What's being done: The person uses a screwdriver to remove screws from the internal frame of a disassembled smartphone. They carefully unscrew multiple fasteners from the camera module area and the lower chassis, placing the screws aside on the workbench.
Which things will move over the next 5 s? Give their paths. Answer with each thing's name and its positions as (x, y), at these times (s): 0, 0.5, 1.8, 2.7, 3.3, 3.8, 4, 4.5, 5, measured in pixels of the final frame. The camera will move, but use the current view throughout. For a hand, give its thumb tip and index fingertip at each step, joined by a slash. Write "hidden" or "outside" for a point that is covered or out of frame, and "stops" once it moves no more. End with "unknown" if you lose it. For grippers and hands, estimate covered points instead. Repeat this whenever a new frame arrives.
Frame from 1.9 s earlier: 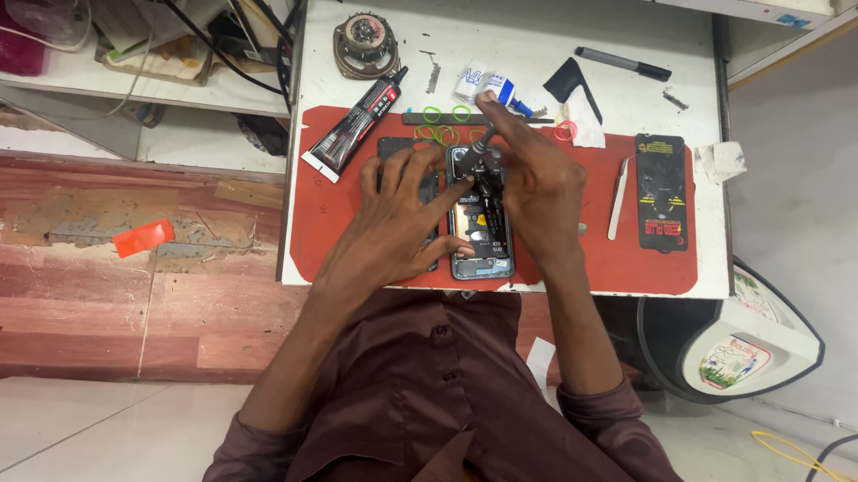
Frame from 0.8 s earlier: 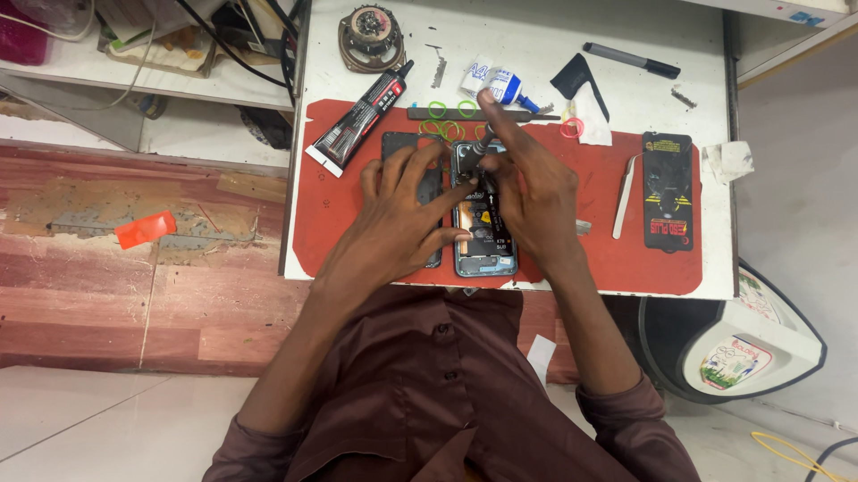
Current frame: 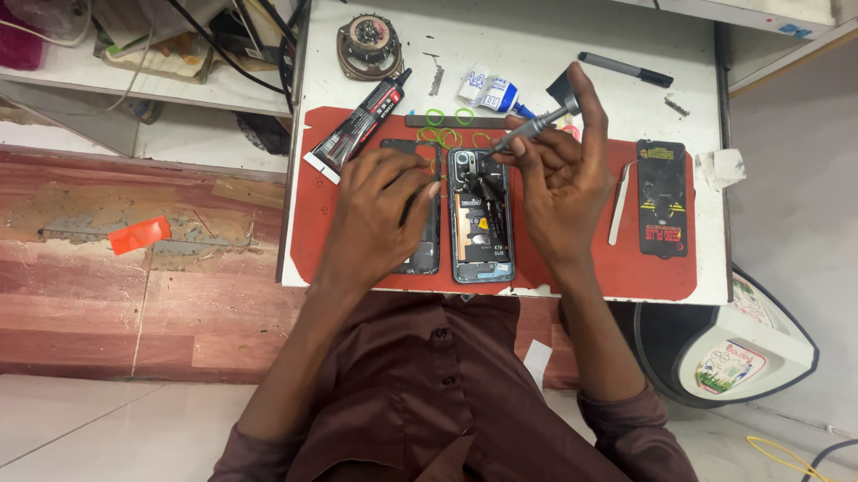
silver precision screwdriver: (531, 127) (527, 124) (504, 120) (489, 114) (491, 104) (493, 94) (499, 104) (496, 110) (494, 112)
opened blue smartphone: (481, 216) (481, 216) (483, 217) (485, 210) (480, 203) (479, 197) (480, 201) stops
left hand: (432, 190)/(427, 182) (423, 198)/(405, 200) (463, 214)/(460, 183) (456, 193)/(453, 164) (443, 176)/(439, 157) (438, 168)/(436, 153) (438, 171)/(438, 156) stops
right hand: (521, 132)/(578, 78) (510, 131)/(558, 73) (506, 129)/(514, 79) (514, 113)/(491, 68) (477, 108)/(496, 60) (500, 105)/(498, 55) (534, 113)/(514, 49) (508, 119)/(512, 59) (520, 127)/(510, 67)

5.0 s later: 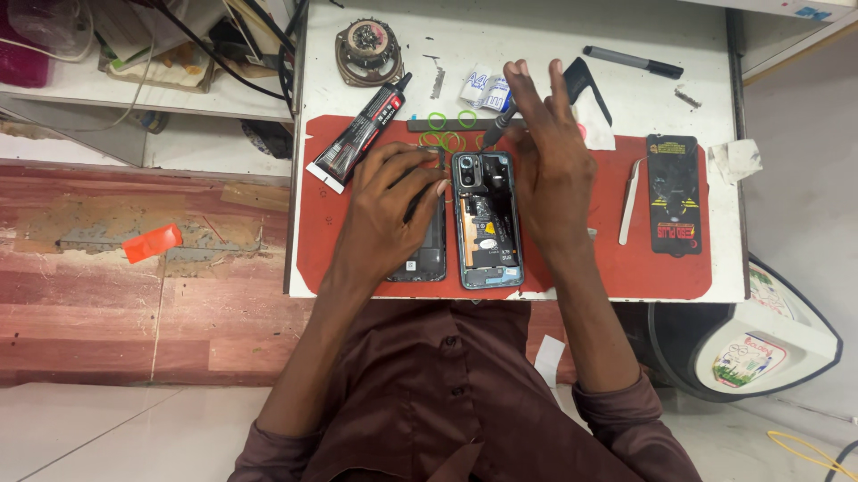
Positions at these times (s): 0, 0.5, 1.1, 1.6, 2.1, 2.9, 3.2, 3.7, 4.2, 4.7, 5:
silver precision screwdriver: (500, 122) (503, 128) (505, 125) (506, 124) (509, 124) (528, 116) (517, 130) (551, 120) (545, 128) (543, 131) (533, 133)
left hand: (442, 188)/(439, 173) (441, 189)/(440, 175) (443, 190)/(441, 178) (445, 190)/(443, 178) (446, 191)/(444, 179) (445, 190)/(443, 171) (457, 188)/(456, 164) (465, 188)/(458, 174) (434, 234)/(406, 226) (443, 205)/(424, 198) (471, 195)/(464, 165)
right hand: (528, 135)/(516, 75) (532, 128)/(510, 79) (531, 131)/(522, 70) (518, 134)/(521, 76) (502, 135)/(523, 76) (526, 124)/(565, 58) (510, 141)/(556, 72) (546, 125)/(603, 61) (547, 137)/(568, 76) (520, 137)/(553, 86) (509, 139)/(536, 88)

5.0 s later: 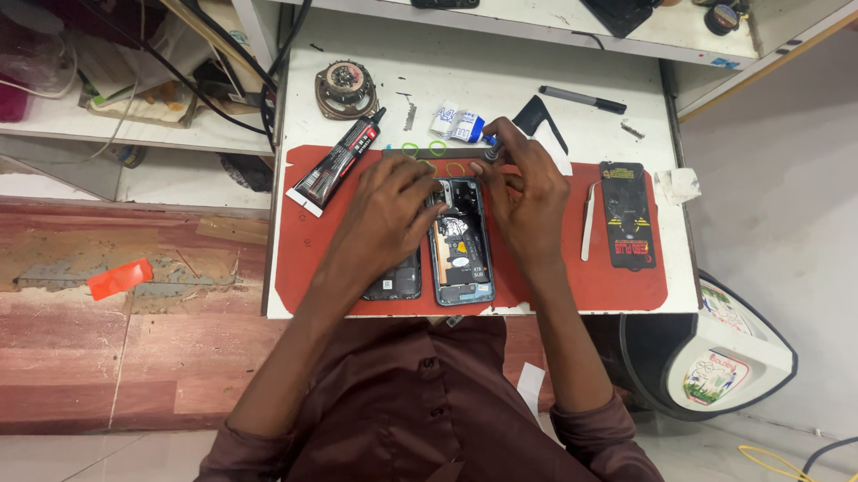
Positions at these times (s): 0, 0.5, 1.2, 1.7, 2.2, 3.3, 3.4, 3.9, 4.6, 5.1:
silver precision screwdriver: (493, 154) (495, 152) (502, 155) (502, 154) (505, 150) (505, 155) (505, 150) (469, 169) (462, 146) (443, 146)
left hand: (443, 210)/(435, 184) (439, 215)/(433, 188) (422, 193)/(423, 177) (422, 190)/(422, 179) (422, 191)/(422, 179) (420, 193)/(424, 178) (420, 196)/(424, 178) (436, 203)/(429, 190) (411, 231)/(390, 226) (404, 221)/(390, 218)
right hand: (473, 159)/(494, 116) (525, 157)/(504, 111) (526, 158)/(520, 112) (519, 170)/(521, 110) (499, 160)/(522, 111) (526, 159)/(529, 108) (518, 162)/(536, 107) (472, 175)/(504, 117) (459, 155)/(478, 98) (426, 152)/(436, 108)

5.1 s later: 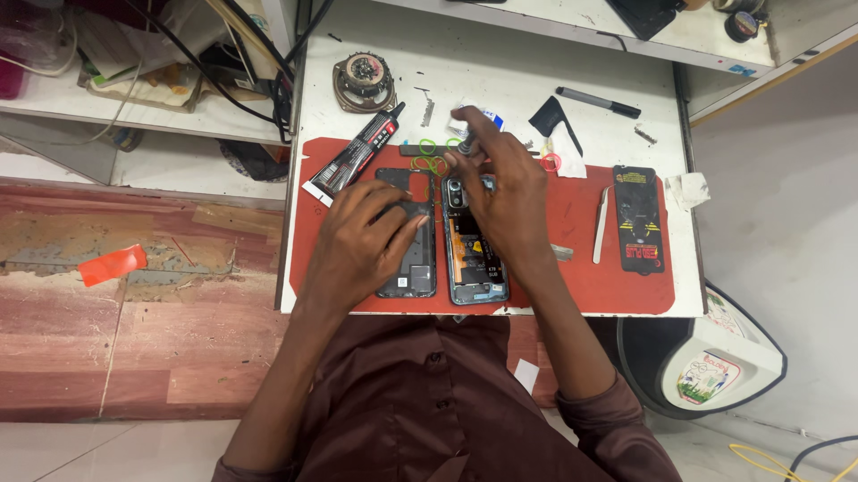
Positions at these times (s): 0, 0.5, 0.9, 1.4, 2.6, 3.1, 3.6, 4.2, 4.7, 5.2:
silver precision screwdriver: (464, 147) (460, 150) (453, 150) (457, 146) (467, 154) (469, 150) (469, 156) (476, 152) (517, 163) (536, 183)
left hand: (421, 222)/(406, 219) (413, 219)/(393, 221) (412, 219)/(392, 219) (412, 221)/(395, 219) (414, 218)/(395, 218) (416, 217)/(398, 218) (431, 204)/(415, 198) (436, 196)/(428, 177) (431, 231)/(408, 215) (454, 206)/(452, 179)
right hand: (446, 153)/(458, 109) (481, 152)/(465, 107) (435, 159)/(440, 120) (475, 148)/(455, 101) (502, 164)/(480, 106) (476, 165)/(482, 106) (499, 162)/(484, 103) (477, 161)/(500, 98) (506, 167)/(548, 114) (520, 185)/(572, 143)

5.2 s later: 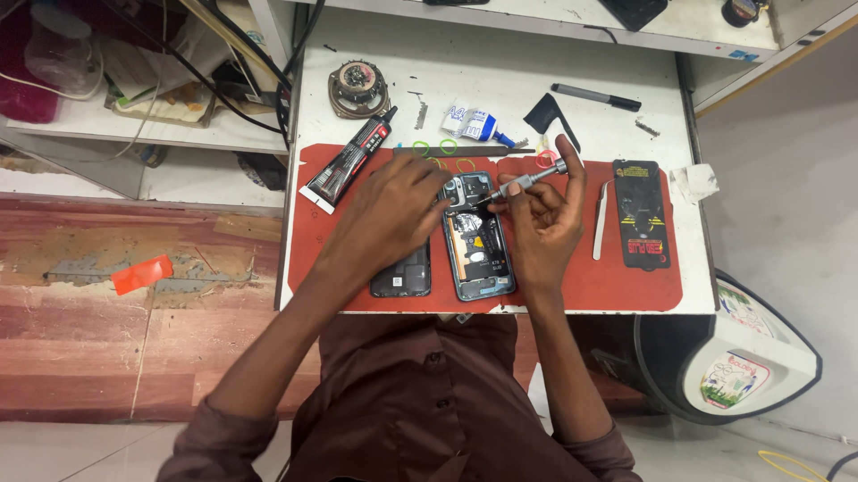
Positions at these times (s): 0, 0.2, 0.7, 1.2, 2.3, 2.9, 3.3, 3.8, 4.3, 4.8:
silver precision screwdriver: (527, 181) (528, 184) (532, 186) (532, 186) (532, 190) (516, 161) (495, 158) (478, 160) stops
small black camera module cover: (465, 190) (471, 191) hidden hidden (467, 193) (405, 180) (396, 187) (392, 185) hidden hidden
left hand: (447, 206)/(444, 179) (456, 211)/(453, 185) (446, 208)/(448, 199) (474, 210)/(468, 210) (451, 163)/(466, 155) (402, 176)/(394, 175) (400, 184)/(390, 186) (404, 183)/(398, 171) (443, 173)/(446, 158) (474, 151)/(478, 134)
right hand: (510, 183)/(562, 140) (514, 185)/(566, 144) (518, 187)/(572, 143) (519, 185)/(563, 148) (517, 191)/(562, 153) (499, 166)/(550, 119) (481, 166)/(514, 113) (475, 164)/(476, 126) (473, 165)/(476, 130) (480, 170)/(478, 130)

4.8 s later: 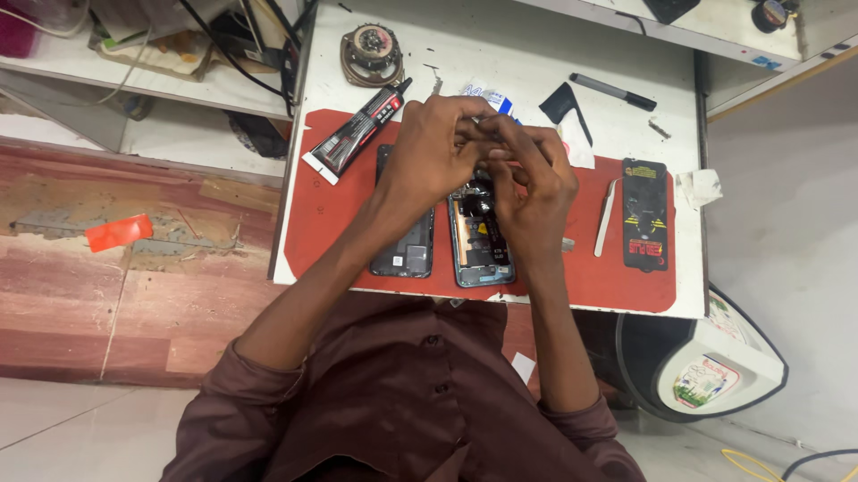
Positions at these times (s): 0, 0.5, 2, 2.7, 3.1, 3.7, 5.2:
silver precision screwdriver: (493, 146) (508, 149) (522, 150) (517, 147) (508, 149) (494, 159) (482, 145)
left hand: (491, 139)/(497, 121) (485, 151)/(486, 121) (477, 190)/(470, 173) (462, 169)/(462, 158) (462, 170)/(463, 159) (459, 172)/(462, 161) (405, 223)/(392, 225)
right hand: (495, 159)/(499, 117) (515, 156)/(520, 111) (510, 153)/(559, 106) (502, 157)/(544, 105) (489, 160)/(525, 109) (519, 164)/(512, 114) (479, 156)/(500, 101)

